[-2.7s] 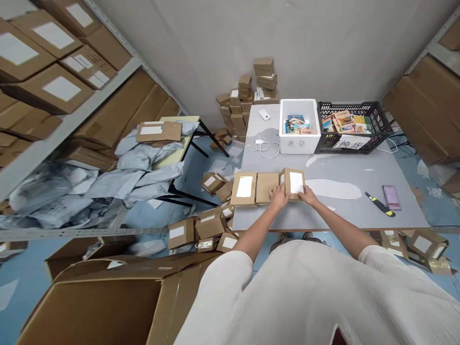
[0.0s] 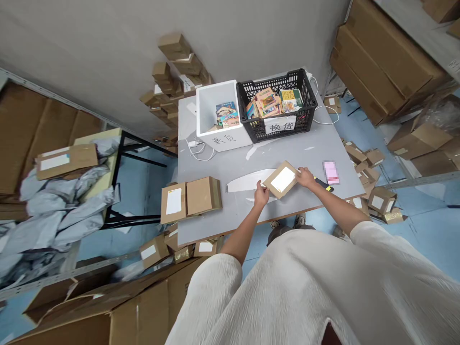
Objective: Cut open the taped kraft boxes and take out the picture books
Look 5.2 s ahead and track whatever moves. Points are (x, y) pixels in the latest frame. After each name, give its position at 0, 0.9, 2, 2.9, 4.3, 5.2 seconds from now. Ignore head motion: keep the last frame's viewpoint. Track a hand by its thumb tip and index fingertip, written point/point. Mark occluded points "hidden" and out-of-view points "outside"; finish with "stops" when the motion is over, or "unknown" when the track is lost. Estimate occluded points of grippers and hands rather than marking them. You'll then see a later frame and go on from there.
taped kraft box with white labels: (282, 179) (278, 176) (278, 180) (281, 181) (269, 174) (268, 175)
left hand: (269, 189)/(261, 179) (263, 174)/(257, 171) (262, 177)/(260, 176) (265, 178)/(260, 172) (262, 178)/(261, 175) (260, 179)/(258, 171)
right hand: (295, 175)/(297, 169) (292, 168)/(295, 166) (292, 170)/(295, 170) (293, 172)/(298, 166) (277, 173)/(276, 170) (278, 175)/(277, 169)

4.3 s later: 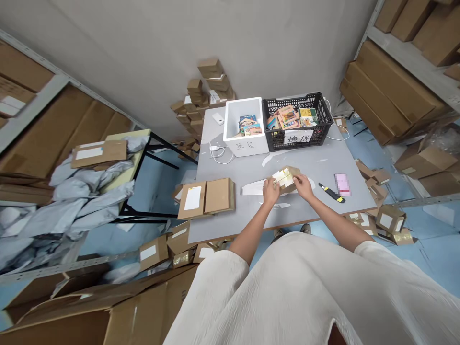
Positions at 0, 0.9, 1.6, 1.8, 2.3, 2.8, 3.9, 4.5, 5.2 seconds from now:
taped kraft box with white labels: (285, 179) (284, 180) (293, 178) (285, 179) (274, 183) (287, 185) stops
black and yellow utility knife: (332, 194) (332, 194) (332, 194) (332, 194) (332, 194) (332, 194) (325, 186) (293, 182) (285, 183)
left hand: (278, 183)/(277, 180) (276, 184)/(275, 176) (293, 184)/(293, 178) (286, 182)/(278, 176) (261, 190)/(260, 184) (275, 194)/(275, 186) (284, 201)/(286, 190) (281, 203)/(285, 193) (282, 205)/(285, 192)
right hand: (293, 179)/(292, 176) (294, 181)/(293, 176) (305, 178)/(305, 177) (301, 178)/(298, 180) (286, 187)/(287, 183) (304, 190)/(303, 186) (325, 191)/(326, 188) (293, 185)/(291, 183) (287, 185)/(287, 185)

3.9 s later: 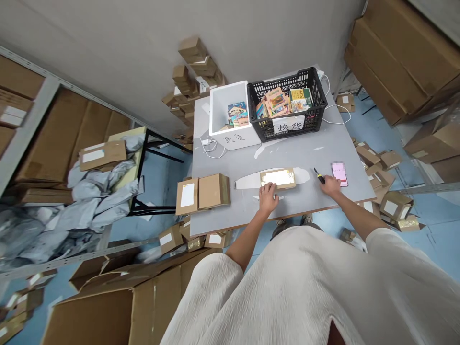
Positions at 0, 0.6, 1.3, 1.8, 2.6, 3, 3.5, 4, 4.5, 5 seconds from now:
black and yellow utility knife: (321, 177) (281, 178) (272, 179) (278, 178) (309, 173) (310, 177) (308, 177) (304, 173) (309, 183) (307, 178)
left hand: (275, 195)/(277, 184) (272, 198)/(276, 187) (274, 199)/(276, 186) (274, 198)/(275, 185) (273, 197)/(275, 185) (285, 188)/(287, 179) (286, 188)/(287, 179) (286, 188)/(287, 179) (287, 188)/(288, 179) (282, 178)/(285, 169)
right hand: (321, 182)/(322, 179) (283, 179)/(282, 177) (276, 179)/(278, 179) (282, 179)/(283, 178) (311, 174)/(312, 175) (315, 178)/(314, 180) (311, 179)/(310, 180) (307, 174)/(307, 175) (307, 183)/(312, 187) (309, 179)/(306, 181)

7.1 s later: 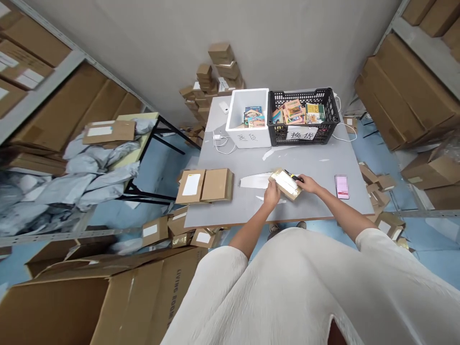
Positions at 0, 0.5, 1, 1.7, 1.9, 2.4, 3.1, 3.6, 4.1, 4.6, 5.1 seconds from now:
black and yellow utility knife: (297, 178) (306, 179) (310, 181) (306, 185) (307, 187) (313, 186) (311, 186) (313, 186) (316, 178) (303, 178) (309, 183)
left hand: (277, 188)/(277, 181) (298, 187)/(288, 173) (287, 197)/(295, 182) (285, 196)/(292, 187) (285, 194)/(292, 187) (287, 183)/(291, 175) (286, 184)/(290, 176) (285, 186)/(290, 175) (287, 185)/(289, 176) (273, 191)/(271, 180) (280, 192)/(274, 180)
right hand: (296, 182)/(296, 180) (303, 180)/(305, 181) (310, 182)/(310, 186) (309, 185)/(307, 186) (308, 190)/(310, 193) (311, 186)/(312, 188) (311, 190)/(307, 185) (312, 188)/(309, 182) (316, 182)/(315, 175) (301, 181)/(301, 178) (305, 186)/(307, 184)

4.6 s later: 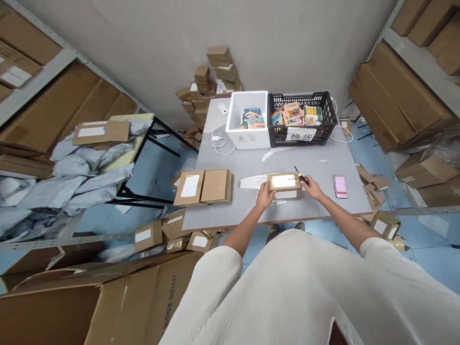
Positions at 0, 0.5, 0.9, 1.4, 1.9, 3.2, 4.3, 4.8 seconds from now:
black and yellow utility knife: (303, 178) (309, 182) (310, 179) (307, 173) (291, 180) (294, 179) (323, 180) (318, 190)
left hand: (274, 191)/(271, 180) (280, 192)/(274, 181) (276, 187)/(273, 181) (276, 190)/(279, 184) (276, 196)/(281, 184) (279, 188)/(281, 187) (277, 190)/(280, 189) (299, 192)/(299, 183)
right hand: (301, 181)/(301, 178) (305, 186)/(306, 184) (307, 181)/(308, 181) (309, 175)/(306, 173) (291, 180)/(291, 182) (293, 180)/(295, 182) (323, 181)/(327, 183) (318, 191)/(319, 194)

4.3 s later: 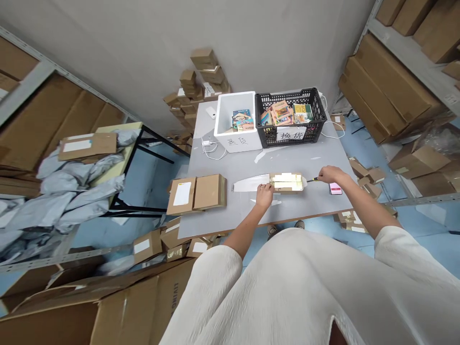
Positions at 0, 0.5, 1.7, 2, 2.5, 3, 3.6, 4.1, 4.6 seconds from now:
black and yellow utility knife: (316, 178) (312, 189) (307, 183) (311, 188) (311, 185) (309, 186) (308, 184) (299, 176) (294, 177)
left hand: (270, 191)/(274, 190) (293, 191)/(293, 183) (288, 195)/(290, 187) (288, 194)/(291, 186) (286, 186)/(291, 174) (285, 185)/(291, 174) (284, 190)/(290, 177) (286, 194)/(286, 184) (277, 189)/(275, 182)
right hand: (316, 179)/(320, 181) (312, 190)/(313, 193) (309, 184)/(308, 187) (312, 188)/(313, 192) (313, 186)/(311, 186) (311, 190)/(308, 185) (311, 186)/(309, 181) (300, 180)/(298, 175) (294, 181)/(294, 179)

